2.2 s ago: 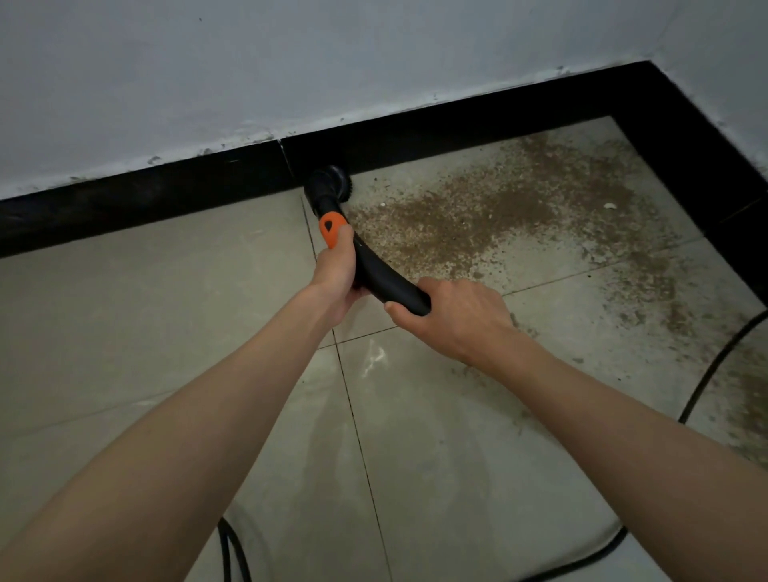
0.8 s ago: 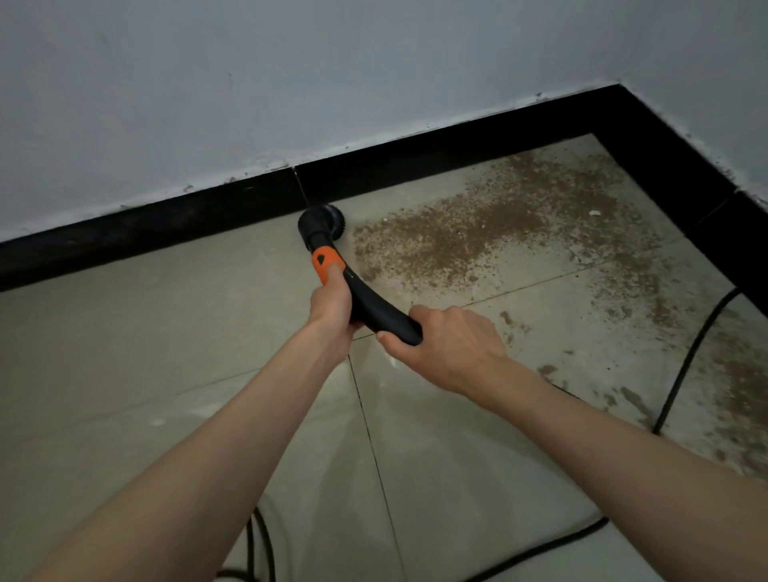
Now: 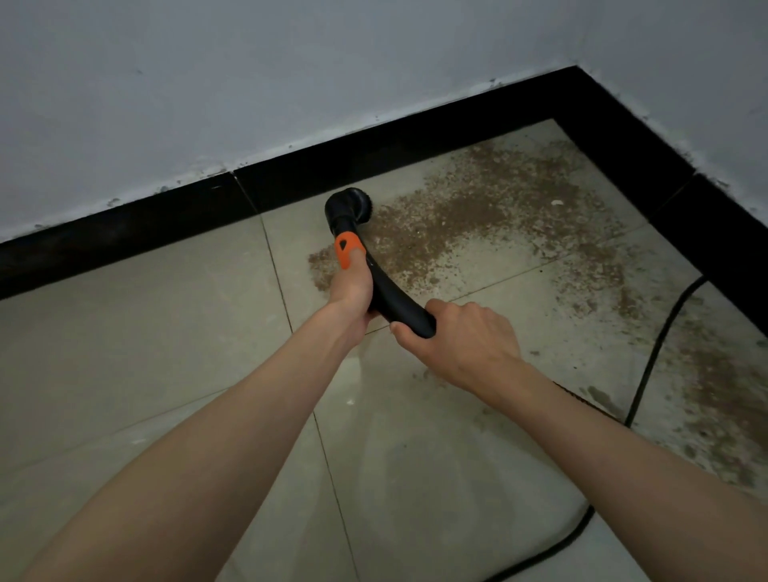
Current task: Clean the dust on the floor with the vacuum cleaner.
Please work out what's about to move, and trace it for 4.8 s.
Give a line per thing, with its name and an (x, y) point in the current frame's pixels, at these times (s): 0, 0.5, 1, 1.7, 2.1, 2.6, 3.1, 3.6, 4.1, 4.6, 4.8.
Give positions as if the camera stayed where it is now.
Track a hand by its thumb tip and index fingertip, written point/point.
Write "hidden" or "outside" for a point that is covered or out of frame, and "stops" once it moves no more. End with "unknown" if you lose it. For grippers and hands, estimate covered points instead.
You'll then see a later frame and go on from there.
black and orange vacuum handle with brush nozzle: (377, 277) (432, 252) (334, 313) (329, 365) (381, 320) (449, 284) (372, 342) (337, 427) (372, 369) (447, 311) (448, 305)
left hand: (355, 238)/(374, 266) (416, 209)/(425, 242) (301, 262)/(325, 289) (293, 314)/(325, 341) (355, 269)/(377, 299) (433, 241)/(443, 272) (337, 285)/(362, 313) (301, 359)/(335, 387) (351, 309)/(372, 339) (432, 260)/(443, 292) (435, 253)/(448, 286)
right hand: (393, 317)/(432, 328) (438, 287)/(473, 303) (347, 352)/(391, 358) (344, 411)/(393, 413) (393, 361)/(435, 369) (454, 329)/(492, 344) (382, 396)/(428, 404) (349, 491)/(402, 497) (383, 420)/(428, 428) (457, 358)/(494, 374) (455, 349)/(493, 364)

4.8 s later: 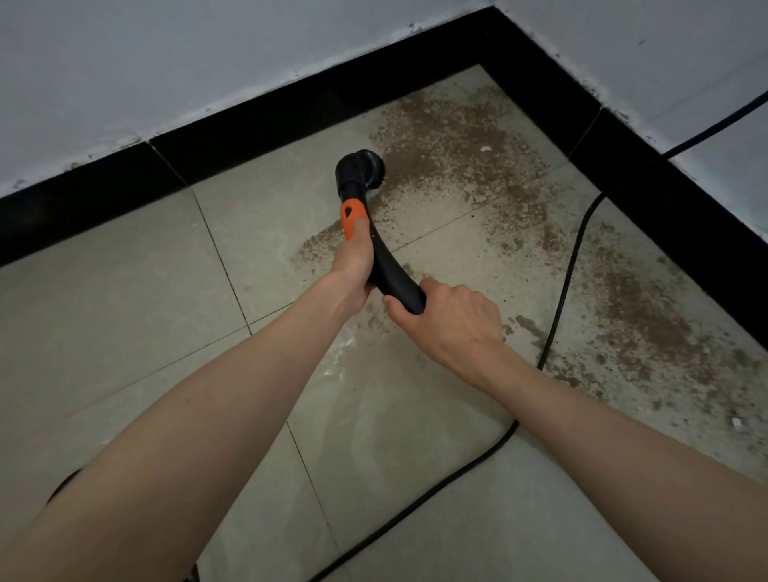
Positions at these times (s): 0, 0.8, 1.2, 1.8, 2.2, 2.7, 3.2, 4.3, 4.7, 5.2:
black and orange vacuum handle with brush nozzle: (378, 253) (294, 383) (338, 348) (412, 267) (401, 252) (273, 401) (352, 390) (376, 367) (292, 428) (330, 444)
left hand: (361, 205)/(381, 237) (255, 326)/(292, 350) (306, 294)/(334, 320) (390, 220)/(406, 251) (387, 204)/(402, 238) (251, 341)/(284, 370) (330, 339)/(354, 362) (359, 322)/(379, 350) (260, 385)/(288, 400) (309, 403)/(333, 427)
right hand: (385, 291)/(423, 302) (308, 438)/(360, 434) (353, 394)/(400, 396) (421, 308)/(459, 321) (416, 291)/(454, 301) (302, 465)/(349, 448) (382, 448)/(424, 438) (406, 426)/(441, 425) (300, 488)/(348, 461) (357, 501)/(401, 472)

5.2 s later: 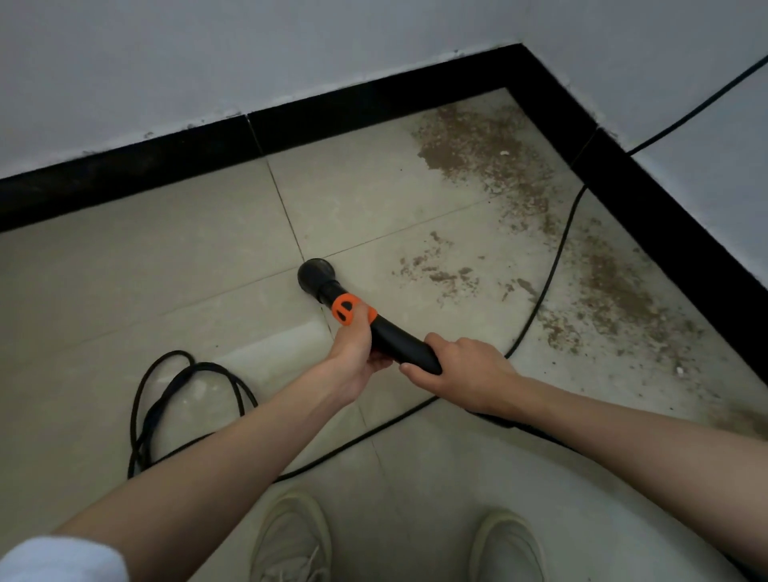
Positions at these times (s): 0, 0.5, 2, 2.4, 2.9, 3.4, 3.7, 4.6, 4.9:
black and orange vacuum handle with brush nozzle: (379, 330) (472, 356) (481, 304) (442, 361) (449, 393) (519, 420) (555, 402) (520, 293) (513, 283)
left hand: (365, 303)/(381, 322) (458, 324)/(472, 347) (474, 276)/(481, 293) (423, 326)/(436, 343) (427, 355)/(442, 377) (495, 378)/(509, 404) (540, 359)/(552, 387) (512, 267)/(520, 287) (504, 253)/(511, 272)
right hand: (398, 362)/(427, 356) (487, 398)/(519, 391) (489, 341)/(523, 341) (465, 398)/(489, 379) (474, 434)/(496, 412) (542, 470)/(577, 457) (570, 451)/(609, 451) (537, 328)/(554, 314) (558, 332)/(567, 323)

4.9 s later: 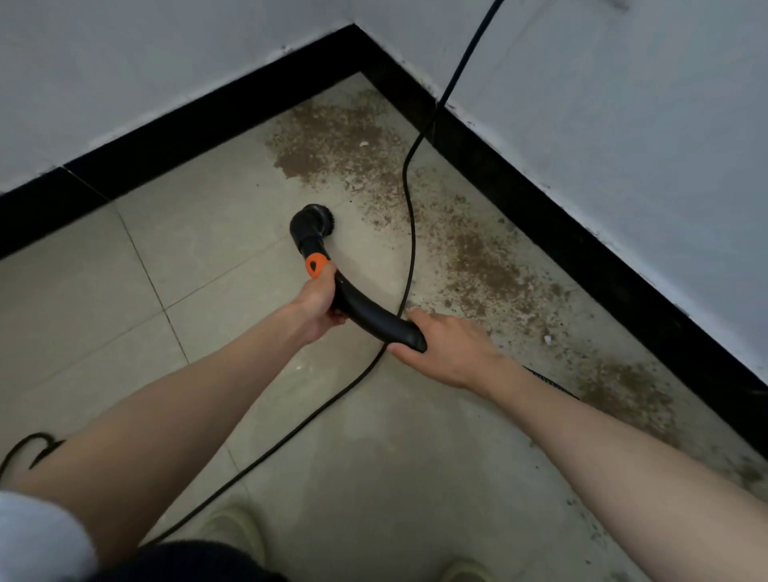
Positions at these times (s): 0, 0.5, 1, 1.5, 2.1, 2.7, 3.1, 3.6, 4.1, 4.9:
black and orange vacuum handle with brush nozzle: (344, 295) (323, 278) (295, 249) (277, 225) (270, 178) (325, 137) (342, 131) (345, 125) (346, 134) (367, 156)
left hand: (336, 263)/(346, 282) (304, 242)/(331, 264) (275, 215)/(303, 237) (258, 193)/(288, 216) (247, 150)/(273, 172) (308, 102)/(327, 132) (328, 93)/(342, 125) (336, 90)/(354, 119) (342, 99)/(358, 128) (365, 118)/(381, 152)
right hand: (386, 340)/(408, 323) (355, 315)/(378, 308) (315, 281)/(341, 280) (289, 253)/(318, 258) (278, 197)/(304, 204) (324, 154)/(349, 168) (340, 146)/(364, 159) (340, 140)/(365, 155) (338, 148)/(362, 166) (360, 175)/(386, 193)

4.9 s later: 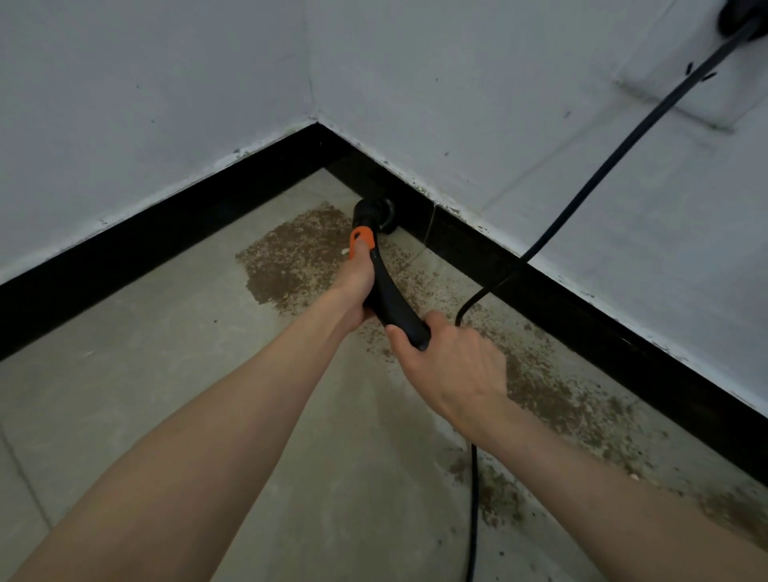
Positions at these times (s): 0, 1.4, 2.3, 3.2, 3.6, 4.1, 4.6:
black and orange vacuum handle with brush nozzle: (380, 284) (337, 261) (319, 263) (276, 261) (324, 287) (400, 307) (357, 290)
left hand: (365, 234)/(386, 269) (330, 216)/(345, 248) (314, 207)/(332, 242) (275, 215)/(289, 249) (325, 236)/(333, 272) (395, 253)/(405, 288) (345, 230)/(359, 260)
right hand: (388, 320)/(420, 334) (335, 290)/(367, 307) (320, 297)/(361, 314) (273, 286)/(312, 299) (323, 319)/(357, 331) (405, 342)/(431, 354) (362, 323)/(395, 343)

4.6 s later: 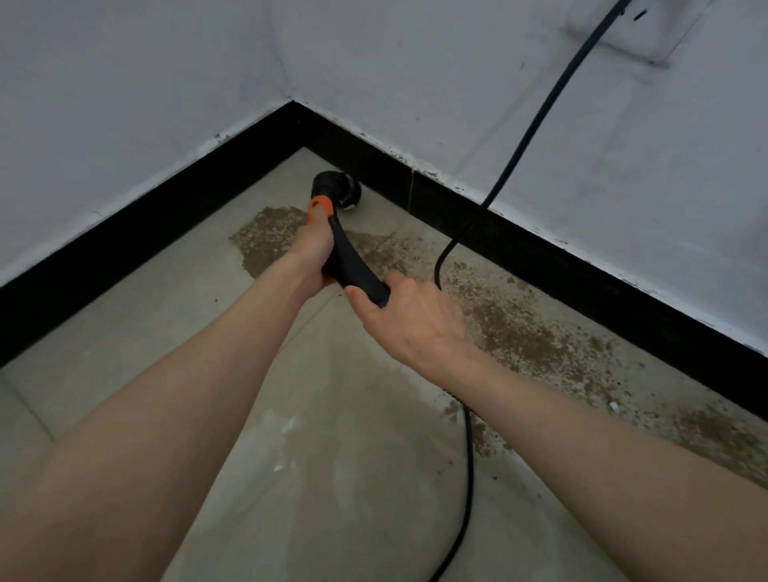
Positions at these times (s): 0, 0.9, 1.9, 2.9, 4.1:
black and orange vacuum handle with brush nozzle: (342, 253) (234, 260) (350, 299) (222, 305) (245, 278)
left hand: (326, 199)/(344, 229) (228, 212)/(248, 241) (343, 239)/(353, 275) (200, 244)/(228, 276) (239, 225)/(260, 255)
right hand: (348, 280)/(380, 297) (234, 286)/(273, 298) (353, 332)/(385, 351) (231, 343)/(279, 348) (244, 305)/(285, 315)

